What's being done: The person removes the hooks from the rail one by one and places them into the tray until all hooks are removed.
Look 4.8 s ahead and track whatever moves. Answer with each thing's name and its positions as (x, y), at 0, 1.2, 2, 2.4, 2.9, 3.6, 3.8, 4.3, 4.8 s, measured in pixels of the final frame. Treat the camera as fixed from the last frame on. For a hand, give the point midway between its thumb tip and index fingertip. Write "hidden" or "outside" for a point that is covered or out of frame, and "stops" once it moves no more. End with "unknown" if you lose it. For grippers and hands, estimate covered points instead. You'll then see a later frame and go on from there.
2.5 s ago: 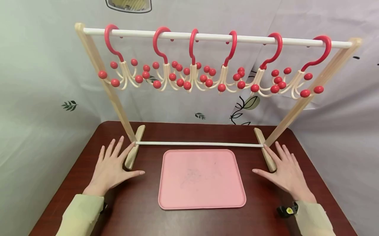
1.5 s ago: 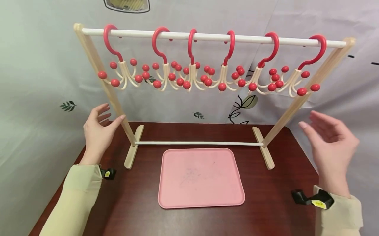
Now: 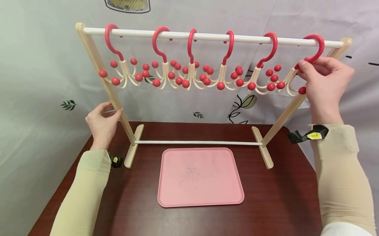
red and cream multi-prong hook: (294, 72) (319, 78) (283, 116) (264, 128) (215, 144) (178, 158) stops
right hand: (304, 58) (342, 62) (295, 107) (271, 121) (217, 141) (177, 154) (174, 153) (174, 154) (177, 153)

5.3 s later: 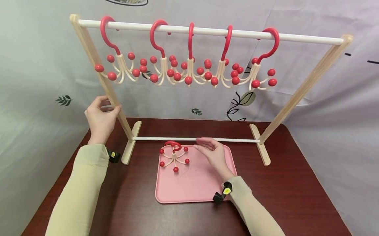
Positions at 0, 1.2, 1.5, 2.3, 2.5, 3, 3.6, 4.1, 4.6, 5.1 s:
red and cream multi-prong hook: (256, 67) (256, 67) (256, 67) (256, 67) (256, 67) (255, 67) (256, 66) (259, 64) (272, 61) (273, 77)
right hand: (194, 143) (241, 117) (251, 112) (272, 82) (275, 67) (259, 59) (258, 57) (266, 48) (283, 42) (283, 62)

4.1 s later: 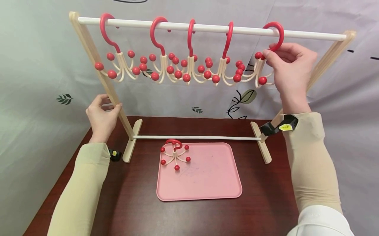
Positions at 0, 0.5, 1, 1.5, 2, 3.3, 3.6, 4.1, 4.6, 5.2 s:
red and cream multi-prong hook: (261, 62) (274, 58) (275, 74) (262, 97) (247, 112) (202, 153) (197, 155) (193, 158) (194, 156) (202, 150)
right hand: (268, 45) (285, 39) (285, 60) (271, 86) (251, 105) (201, 149) (196, 152) (192, 155) (193, 152) (203, 145)

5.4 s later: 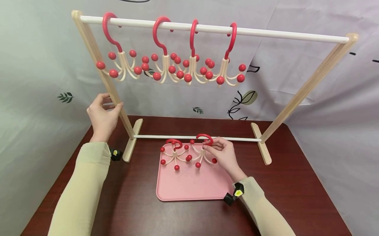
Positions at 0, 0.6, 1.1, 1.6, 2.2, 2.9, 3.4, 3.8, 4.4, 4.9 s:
red and cream multi-prong hook: (203, 151) (197, 155) stops
right hand: (203, 146) (197, 150) (196, 153) (196, 152) (199, 147) (234, 99) (244, 56) (232, 47) (233, 44) (240, 39)

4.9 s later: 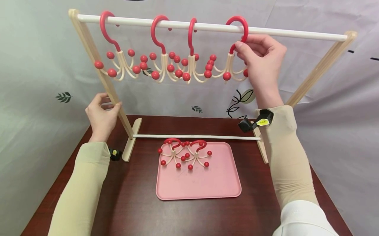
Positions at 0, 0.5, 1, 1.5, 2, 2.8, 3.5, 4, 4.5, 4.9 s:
red and cream multi-prong hook: (230, 57) (245, 55) (241, 76) (233, 103) (229, 124) (224, 148) (218, 153) stops
right hand: (239, 37) (257, 33) (253, 60) (241, 93) (235, 117) (228, 142) (222, 147) (222, 150) (224, 150) (227, 136)

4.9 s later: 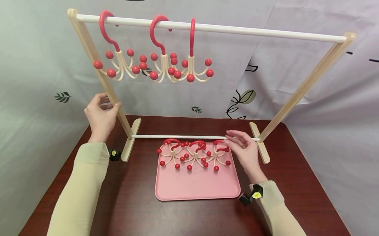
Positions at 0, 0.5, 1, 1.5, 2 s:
right hand: (226, 137) (229, 104) (205, 58) (187, 40) (190, 40)

